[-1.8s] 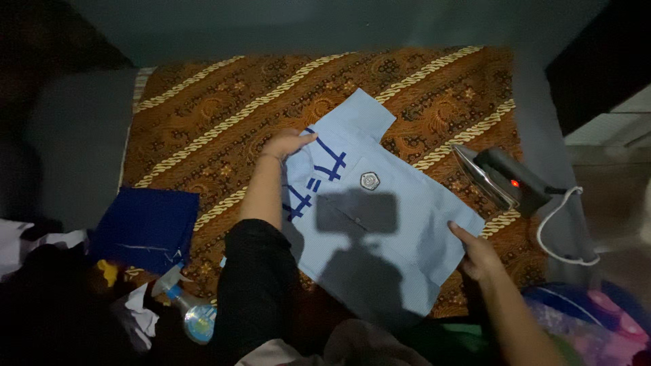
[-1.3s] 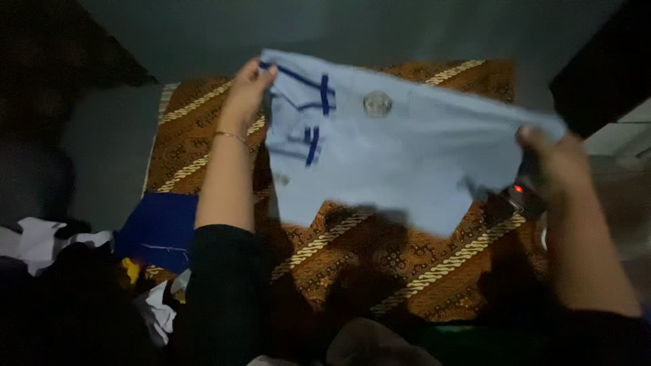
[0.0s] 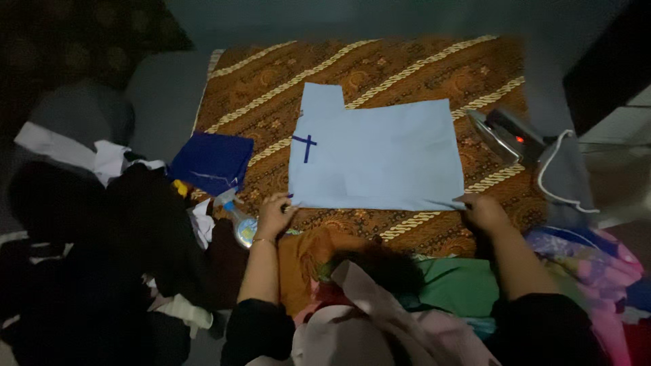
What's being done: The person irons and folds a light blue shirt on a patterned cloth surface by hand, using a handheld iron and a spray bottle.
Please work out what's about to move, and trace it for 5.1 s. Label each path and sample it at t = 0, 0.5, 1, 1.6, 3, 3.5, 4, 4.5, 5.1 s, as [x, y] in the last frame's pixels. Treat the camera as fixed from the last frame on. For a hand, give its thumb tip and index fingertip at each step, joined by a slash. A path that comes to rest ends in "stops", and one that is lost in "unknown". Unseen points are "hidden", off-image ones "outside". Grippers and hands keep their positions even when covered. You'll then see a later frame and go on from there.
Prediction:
light blue shirt: [376, 158] [370, 167] [370, 176] [366, 171] [367, 167] [370, 166] [368, 164] [367, 170] [375, 158]
spray bottle with blue label: [241, 223] [241, 223] [241, 223] [241, 223] [380, 215] [377, 194] [339, 186] [368, 149] [362, 180]
left hand: [297, 208]/[290, 203] [290, 220]/[293, 215] [323, 235]/[326, 242] [283, 223]/[282, 223] [354, 221]/[355, 207] [307, 208]/[294, 196] [280, 190]/[278, 193] [302, 196]/[300, 195] [297, 198]/[292, 194]
right hand: [464, 214]/[458, 202] [459, 228]/[450, 221] [426, 242]/[424, 234] [319, 237]/[318, 219] [373, 182]/[375, 186] [365, 196]/[376, 196] [323, 192]/[334, 187] [350, 151]/[359, 144] [350, 194]/[354, 182]

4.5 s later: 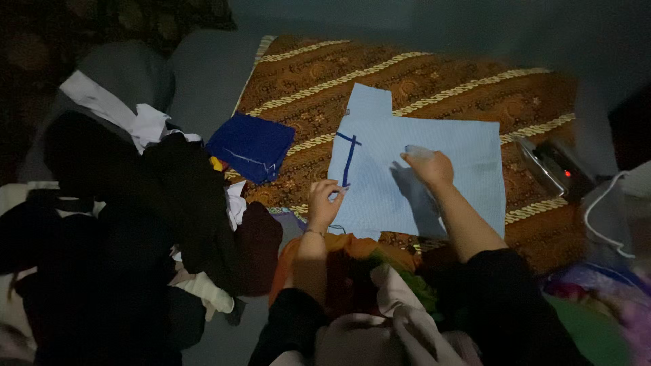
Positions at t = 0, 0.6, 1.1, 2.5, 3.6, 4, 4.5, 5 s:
spray bottle with blue label: [419, 157] [408, 187] [447, 135] [512, 162] [487, 165] [494, 225] [505, 236] [488, 237]
left hand: [343, 192]/[341, 192] [331, 195]/[325, 190] [332, 190]/[328, 187] [331, 203]/[329, 198] [328, 201]/[324, 197] stops
right hand: [403, 156]/[410, 151] [395, 198]/[398, 188] [427, 137]/[434, 135] [492, 162]/[505, 165] [466, 170]/[475, 165] [481, 233]/[484, 223] [492, 240]/[492, 233] [472, 240]/[476, 233]

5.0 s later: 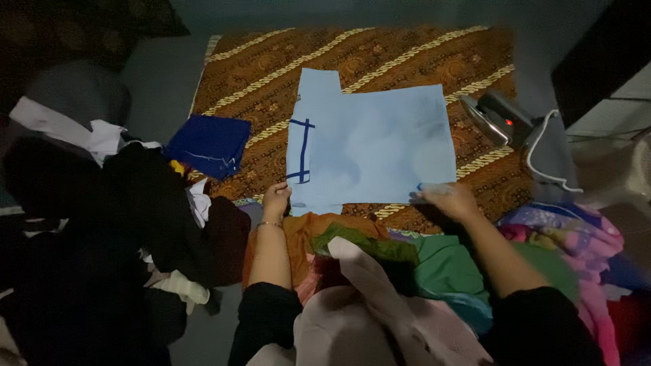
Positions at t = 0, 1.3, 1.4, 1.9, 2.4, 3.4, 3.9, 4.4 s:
spray bottle with blue label: [435, 190] [468, 175] [465, 177] [421, 168] [254, 166] [210, 188] stops
handheld iron with white cord: [497, 119] [497, 119] [497, 119] [497, 119] [477, 109] [291, 124] [283, 118] [285, 107]
left hand: [290, 188]/[286, 184] [290, 186]/[285, 182] [288, 186]/[283, 181] [417, 230]/[404, 195] [272, 175]/[261, 169] [277, 172]/[272, 172] stops
right hand: [422, 196]/[427, 190] [455, 178]/[466, 178] [447, 182]/[457, 176] [408, 171]/[414, 165] [474, 109]/[488, 102] [284, 134]/[297, 126] [281, 125]/[291, 116] [280, 114]/[292, 105]

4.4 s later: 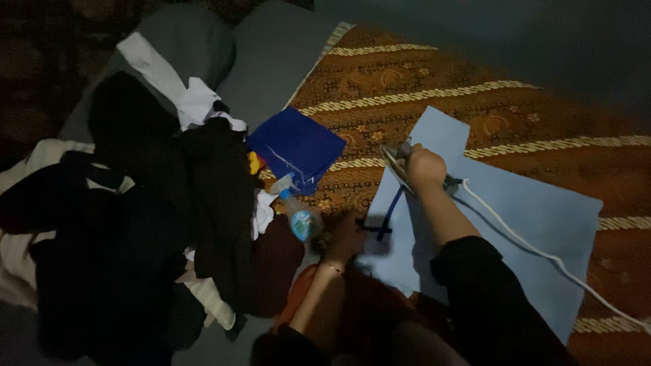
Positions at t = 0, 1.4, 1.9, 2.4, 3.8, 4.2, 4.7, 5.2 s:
light blue shirt: [483, 229] [470, 238] [466, 240] [471, 241] [473, 237] [472, 236] [474, 234] [469, 238]
handheld iron with white cord: [415, 171] [497, 176] [517, 226] [515, 193] [585, 205] [515, 175] [592, 207] [485, 182]
left hand: [368, 229]/[361, 215] [392, 240]/[382, 209] [389, 246]/[381, 210] [397, 243]/[394, 213] [395, 248]/[383, 210] [394, 249]/[386, 218] [394, 248]/[382, 208] [392, 247]/[380, 206]
right hand: [399, 163]/[416, 158] [466, 175]/[489, 167] [485, 224]/[508, 218] [486, 184]/[498, 182] [560, 211]/[570, 196] [483, 180]/[501, 167] [560, 208]/[587, 205] [453, 186]/[474, 176]

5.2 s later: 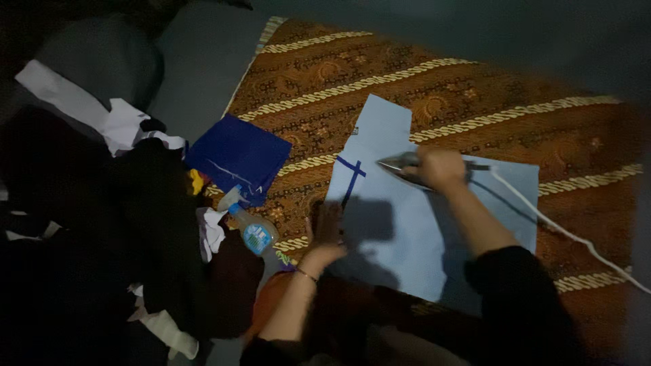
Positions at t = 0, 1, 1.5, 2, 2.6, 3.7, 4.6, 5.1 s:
handheld iron with white cord: [422, 170] [510, 201] [501, 268] [520, 207] [460, 233] [426, 270] [362, 253] [362, 251]
left hand: [353, 243]/[336, 203] [356, 245]/[341, 202] [355, 245]/[341, 206] [351, 246]/[341, 206] [355, 242]/[342, 204] [321, 239]/[317, 232] [314, 268]/[311, 263] [316, 270]/[316, 264]
right hand: [402, 175]/[421, 162] [498, 181]/[519, 191] [501, 255]/[517, 264] [526, 189]/[535, 193] [459, 223]/[470, 224] [425, 265]/[418, 258] [349, 260]/[357, 247] [341, 256]/[340, 248]

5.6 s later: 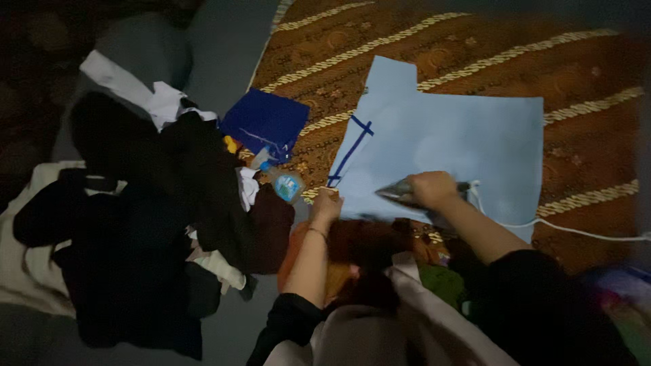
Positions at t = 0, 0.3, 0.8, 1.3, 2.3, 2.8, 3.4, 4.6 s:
handheld iron with white cord: [420, 194] [450, 220] [400, 198] [496, 220] [436, 208] [530, 213] [524, 209] [522, 123]
left hand: [342, 199]/[333, 196] [340, 197]/[332, 194] [343, 202]/[335, 196] [342, 195]/[333, 191] [341, 193]/[334, 189] [346, 190]/[339, 186] [480, 259]/[476, 219] [466, 248]/[471, 226]
right hand: [401, 200]/[407, 187] [429, 225]/[447, 216] [384, 206]/[395, 194] [475, 226]/[483, 212] [411, 214]/[421, 201] [506, 216]/[521, 205] [500, 205]/[523, 198] [518, 106]/[519, 106]

